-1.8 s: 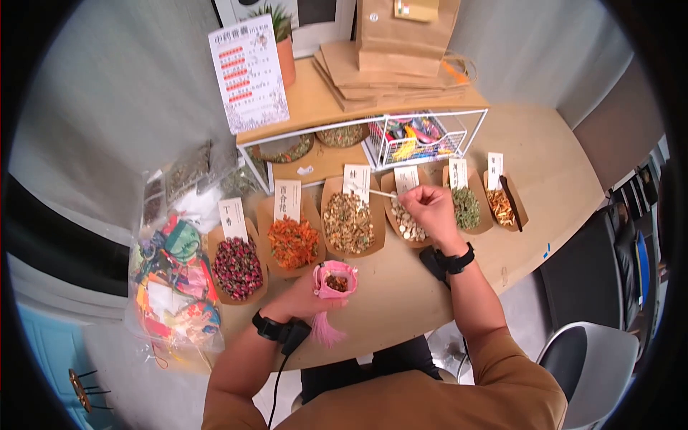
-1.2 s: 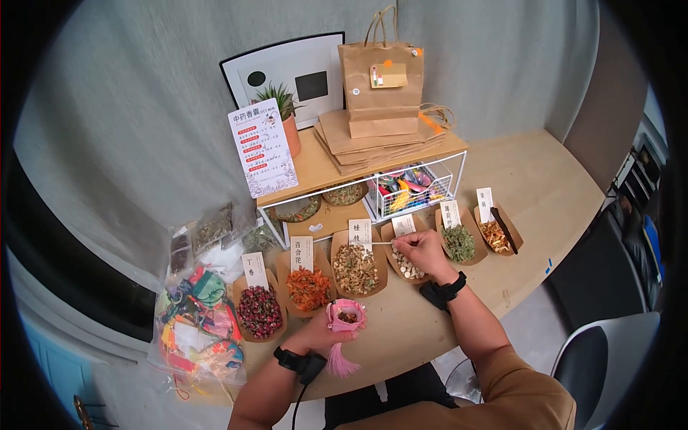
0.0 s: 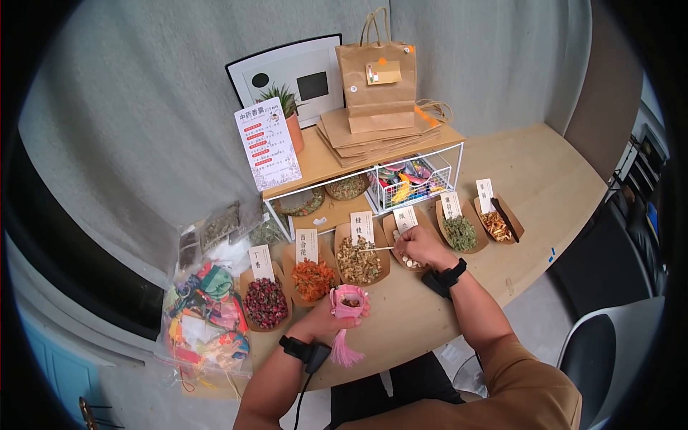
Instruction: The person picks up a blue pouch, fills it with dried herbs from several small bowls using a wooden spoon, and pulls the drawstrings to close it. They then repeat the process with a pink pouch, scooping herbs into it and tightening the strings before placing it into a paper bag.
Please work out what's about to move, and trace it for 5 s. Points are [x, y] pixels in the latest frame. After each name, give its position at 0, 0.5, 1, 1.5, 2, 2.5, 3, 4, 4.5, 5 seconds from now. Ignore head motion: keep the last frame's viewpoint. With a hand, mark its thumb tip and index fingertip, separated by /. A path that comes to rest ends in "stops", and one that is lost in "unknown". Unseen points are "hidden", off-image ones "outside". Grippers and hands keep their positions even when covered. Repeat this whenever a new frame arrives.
small wooden spoon: [375, 249] [375, 248] [377, 244] [376, 241] [379, 266] [378, 269] [382, 236] [379, 255] [379, 252] [378, 247]
left hand: [360, 322]/[364, 299] [362, 322]/[364, 300] [369, 313]/[370, 289] stops
right hand: [398, 247]/[400, 253] [399, 245]/[400, 252] [399, 243]/[403, 250] [400, 240]/[403, 246] [403, 254]/[406, 259] [400, 257]/[406, 257] [405, 233]/[409, 237] [402, 250]/[407, 254] [401, 246]/[410, 251] [402, 242]/[411, 247]

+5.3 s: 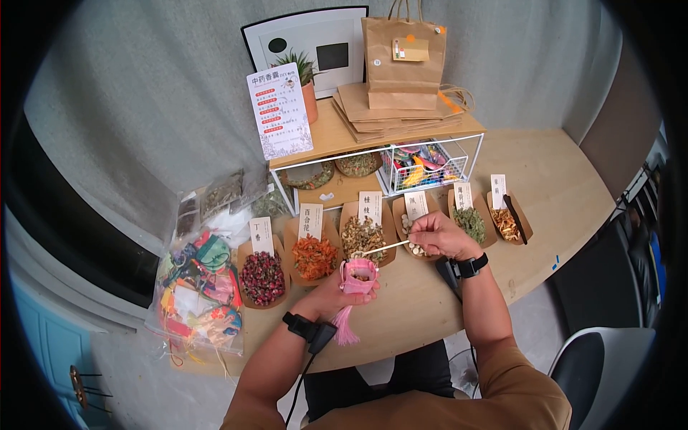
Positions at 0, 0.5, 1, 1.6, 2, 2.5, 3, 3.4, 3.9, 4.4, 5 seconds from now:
small wooden spoon: [383, 248] [383, 257] [393, 226] [388, 238] [387, 238] [386, 234] [387, 232] [386, 252] [383, 227] [390, 237] [386, 240]
right hand: [410, 238]/[419, 243] [411, 246]/[417, 246] [418, 223]/[424, 226] [413, 236]/[416, 241] [410, 235]/[415, 240] [409, 232]/[418, 238] [413, 229]/[421, 235] [413, 242]/[421, 246] [413, 227]/[421, 232] [414, 234]/[420, 238] [407, 237]/[413, 244]

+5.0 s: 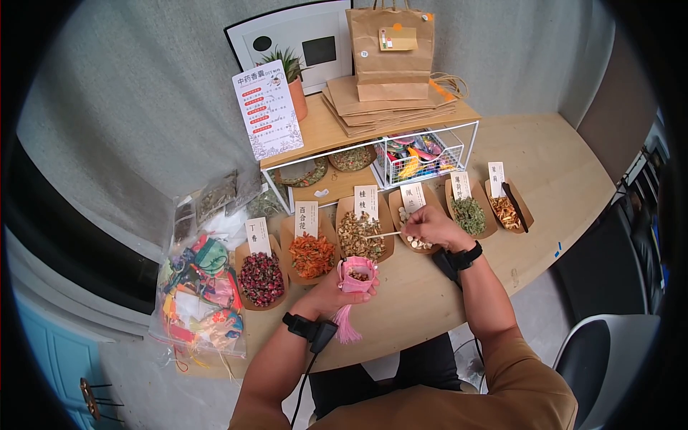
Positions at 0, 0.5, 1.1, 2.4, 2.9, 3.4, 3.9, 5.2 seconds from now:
small wooden spoon: [383, 234] [382, 232] [382, 228] [380, 246] [387, 229] [380, 238] [381, 234] [383, 253]
right hand: [404, 231]/[411, 238] [405, 228]/[413, 234] [405, 223]/[416, 231] [412, 237]/[420, 236] [411, 226]/[417, 229] [403, 235]/[413, 242] [403, 231]/[411, 239] [411, 243]/[418, 241]

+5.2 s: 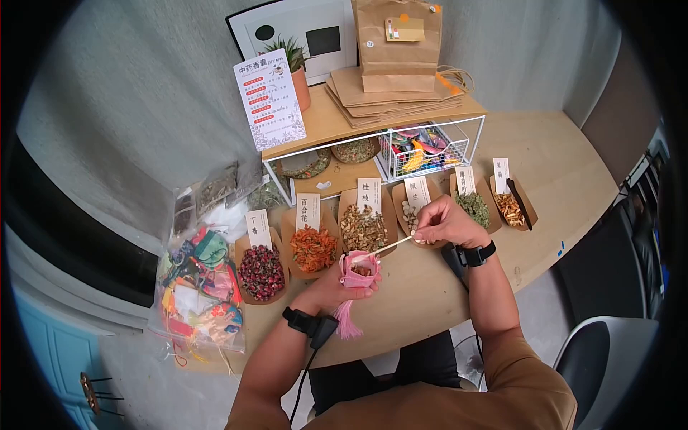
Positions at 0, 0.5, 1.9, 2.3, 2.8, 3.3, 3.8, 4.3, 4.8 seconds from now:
small wooden spoon: [387, 247] [394, 214] [385, 226] [385, 220] [386, 245] [383, 216] [385, 212] [386, 225] [387, 230]
right hand: [415, 238]/[422, 236] [419, 212]/[425, 216] [409, 224]/[414, 232] [411, 218]/[419, 225] [414, 236]/[419, 236] [415, 215]/[421, 220] [409, 214]/[415, 219] [408, 225]/[411, 226] [409, 230]/[411, 233]

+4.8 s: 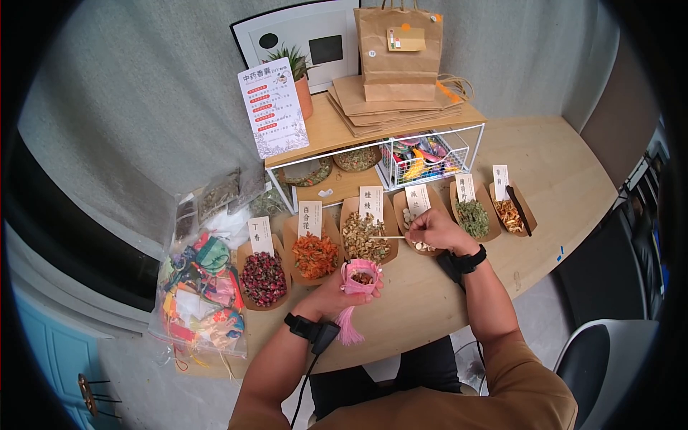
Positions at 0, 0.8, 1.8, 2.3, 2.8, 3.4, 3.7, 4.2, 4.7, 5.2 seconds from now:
pink drawstring pouch with tassel: [362, 277] [361, 276] [361, 276] [361, 287] [361, 288] [362, 282] [361, 277] [360, 276] [360, 277] [341, 292]
small wooden spoon: [388, 238] [387, 229] [385, 253] [390, 217] [390, 243] [387, 236] [389, 231] [383, 253] [393, 216] [396, 224]
right hand: [410, 237]/[411, 240] [411, 229]/[414, 236] [414, 246]/[420, 243] [419, 219]/[425, 223] [413, 240]/[418, 243] [408, 233]/[416, 239] [411, 228]/[416, 235] [414, 245]/[422, 245] [418, 220]/[423, 223] [421, 220]/[422, 223]

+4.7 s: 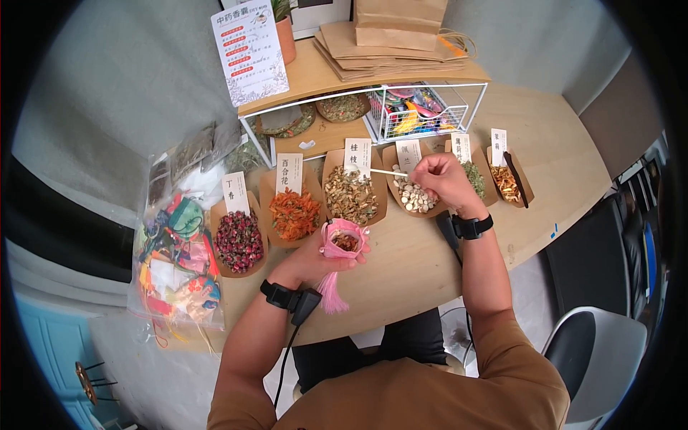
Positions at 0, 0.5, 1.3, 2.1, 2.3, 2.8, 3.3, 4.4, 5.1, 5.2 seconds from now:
pink drawstring pouch with tassel: [344, 241] [323, 259] [331, 249] stops
small wooden spoon: [384, 172] [386, 181] [379, 206] [374, 208] [375, 206] [374, 232] [373, 229] [374, 211] [374, 213] [376, 219]
left hand: [357, 264]/[363, 239] [338, 286]/[347, 260] [351, 265]/[346, 238] stops
right hand: [411, 178]/[417, 183] [414, 179]/[415, 183] [399, 203]/[397, 209] [400, 207]/[395, 209] [402, 207]/[398, 209] [414, 230]/[406, 231] [417, 235]/[411, 230] [398, 213]/[394, 216] [410, 218]/[405, 219] [414, 225]/[406, 225]

